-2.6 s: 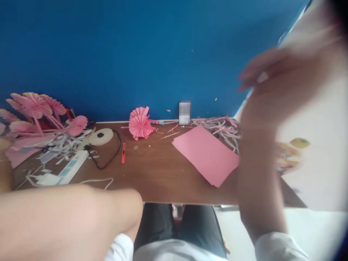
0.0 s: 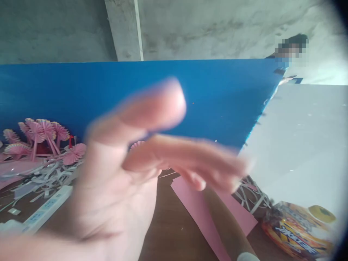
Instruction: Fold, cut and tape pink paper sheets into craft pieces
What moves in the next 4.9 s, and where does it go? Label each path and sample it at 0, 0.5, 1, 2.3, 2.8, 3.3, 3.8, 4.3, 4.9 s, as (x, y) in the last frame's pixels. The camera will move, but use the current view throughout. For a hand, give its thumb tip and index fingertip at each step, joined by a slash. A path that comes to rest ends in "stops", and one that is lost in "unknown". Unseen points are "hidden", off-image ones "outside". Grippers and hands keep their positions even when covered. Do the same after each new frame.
pink paper sheet: (202, 212) (202, 212) (202, 212) (200, 211) (198, 211) (192, 212) (194, 213) stops
stack of pink paper: (207, 216) (207, 216) (207, 216) (211, 219) (209, 218) (204, 223) (200, 223) (197, 222) (197, 222)

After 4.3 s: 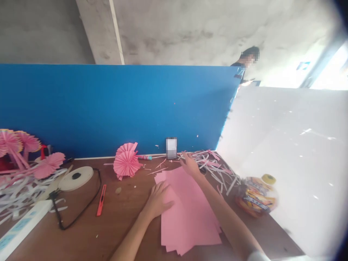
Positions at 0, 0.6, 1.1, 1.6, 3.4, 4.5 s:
left hand: (173, 202)/(171, 185) (175, 202)/(171, 186) (173, 200)/(171, 183) (170, 194)/(172, 185) unknown
right hand: (182, 160)/(183, 153) (175, 153)/(176, 146) (176, 154)/(175, 150) (176, 152)/(177, 144) (174, 154)/(176, 147) (176, 158)/(180, 149)

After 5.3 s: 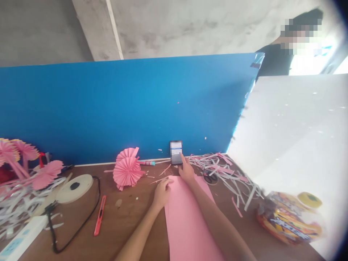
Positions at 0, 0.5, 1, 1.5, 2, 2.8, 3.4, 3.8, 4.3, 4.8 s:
pink paper sheet: (188, 217) (188, 217) (189, 219) (178, 201) (179, 202) (183, 197) (185, 210) (179, 187) (182, 184) (185, 199)
left hand: (168, 187)/(174, 181) (170, 187)/(173, 179) (169, 187)/(170, 176) (156, 183)/(154, 178) (154, 182)/(152, 177) (160, 184)/(160, 175) (165, 181)/(163, 177) (166, 184)/(165, 177) (168, 189)/(168, 179) (172, 184)/(175, 180)
right hand: (182, 167)/(182, 153) (182, 167)/(182, 153) (185, 162)/(186, 151) (204, 187)/(200, 177) (205, 190)/(192, 179) unknown

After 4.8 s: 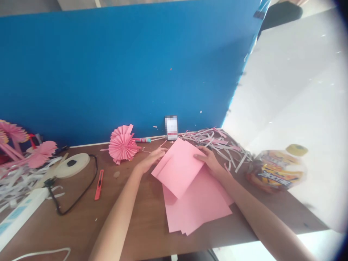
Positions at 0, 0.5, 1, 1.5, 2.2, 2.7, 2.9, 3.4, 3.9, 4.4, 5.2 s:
pink paper sheet: (179, 167) (178, 174) (180, 172) (183, 171) (185, 173) (185, 173) (184, 173) (187, 173) (185, 175) (187, 174) (182, 167)
left hand: (165, 152)/(169, 151) (176, 162)/(178, 157) (170, 165)/(172, 158) (169, 165)/(169, 158) (184, 159)/(188, 148) (180, 162)/(179, 159) (179, 160)/(176, 162) (188, 157)/(185, 158) (188, 158)/(183, 162) (183, 163)/(178, 164) (174, 157)/(169, 160)
right hand: (195, 156)/(197, 150) (195, 157)/(193, 154) (195, 154)/(195, 156) (196, 153)/(196, 156) (194, 156)/(197, 158) (198, 152)/(199, 156) (198, 152)/(199, 158) (198, 152)/(199, 156) (198, 153)/(197, 156) (199, 151)/(200, 155) (202, 149)/(199, 149)

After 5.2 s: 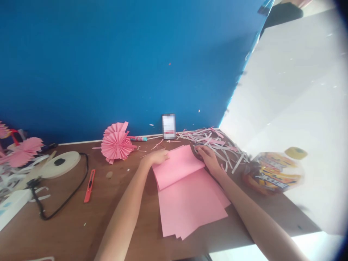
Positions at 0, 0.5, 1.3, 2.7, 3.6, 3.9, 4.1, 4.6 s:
left hand: (170, 156)/(165, 159) (168, 160)/(168, 163) (165, 162)/(170, 161) (165, 151)/(163, 155) (174, 155)/(171, 161) (176, 156)/(175, 159) (176, 157)/(174, 160) (174, 157)/(172, 161)
right hand: (199, 148)/(196, 149) (177, 164)/(178, 166) (178, 171)/(179, 173) (202, 149)/(205, 146) (191, 154)/(190, 158) (193, 153)/(191, 157) (193, 152)/(192, 155) (194, 152)/(193, 154)

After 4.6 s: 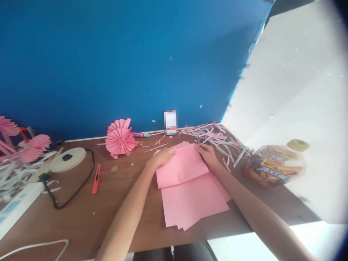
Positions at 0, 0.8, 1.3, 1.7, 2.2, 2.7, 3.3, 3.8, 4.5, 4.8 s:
pink paper sheet: (182, 167) (183, 160) (184, 162) (182, 160) (185, 163) (175, 158) (172, 157) (179, 173) (185, 195) (183, 194)
left hand: (177, 152)/(175, 155) (175, 152)/(174, 154) (176, 152)/(174, 154) (175, 153)/(175, 153) (176, 152)/(175, 151) (168, 145)/(166, 150) (162, 145)/(164, 147) (166, 148)/(166, 143) (179, 157)/(175, 160) (175, 158)/(168, 160)
right hand: (197, 146)/(195, 148) (181, 167)/(184, 171) (209, 158)/(210, 163) unknown

